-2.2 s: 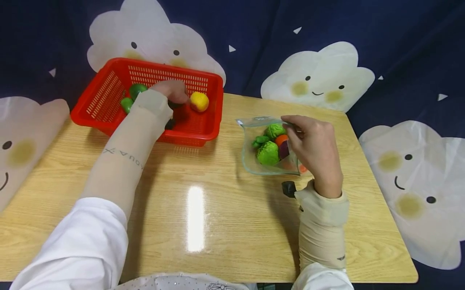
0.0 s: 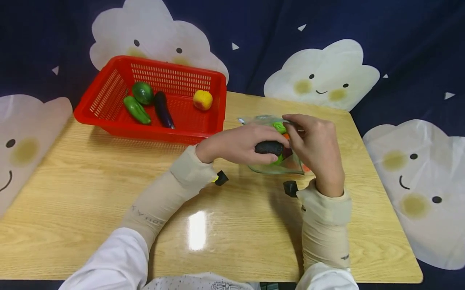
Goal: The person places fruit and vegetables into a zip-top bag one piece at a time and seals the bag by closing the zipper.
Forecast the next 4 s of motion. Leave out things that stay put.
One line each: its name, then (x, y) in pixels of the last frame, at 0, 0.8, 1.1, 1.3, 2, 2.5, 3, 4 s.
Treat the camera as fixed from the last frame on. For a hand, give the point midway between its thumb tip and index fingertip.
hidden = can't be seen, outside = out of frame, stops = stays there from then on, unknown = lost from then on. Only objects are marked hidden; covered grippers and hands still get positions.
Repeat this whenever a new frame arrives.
dark avocado: (269, 148) (277, 144) (283, 144) (281, 142) (277, 135) (274, 131) stops
left hand: (284, 153) (289, 149) (287, 150) (288, 152) (289, 140) (292, 150) (283, 158) (231, 105)

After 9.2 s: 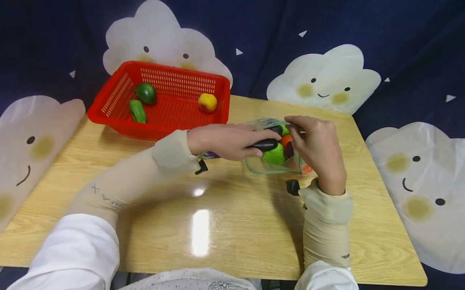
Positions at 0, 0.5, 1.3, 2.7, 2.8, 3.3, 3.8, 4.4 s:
long purple eggplant: (246, 149) (260, 155) (265, 153) hidden hidden hidden hidden (277, 141)
left hand: (274, 147) (286, 154) (294, 142) (297, 145) (297, 145) (293, 150) (284, 156) (266, 137)

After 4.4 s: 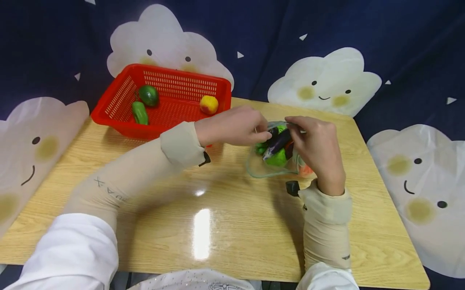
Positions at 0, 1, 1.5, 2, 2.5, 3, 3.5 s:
yellow lemon: (209, 105) (209, 105) (209, 105) (210, 105) (211, 105) (214, 94) (220, 77)
left hand: (267, 139) (218, 96) (220, 93) (216, 115) (217, 114) (221, 103) (230, 83)

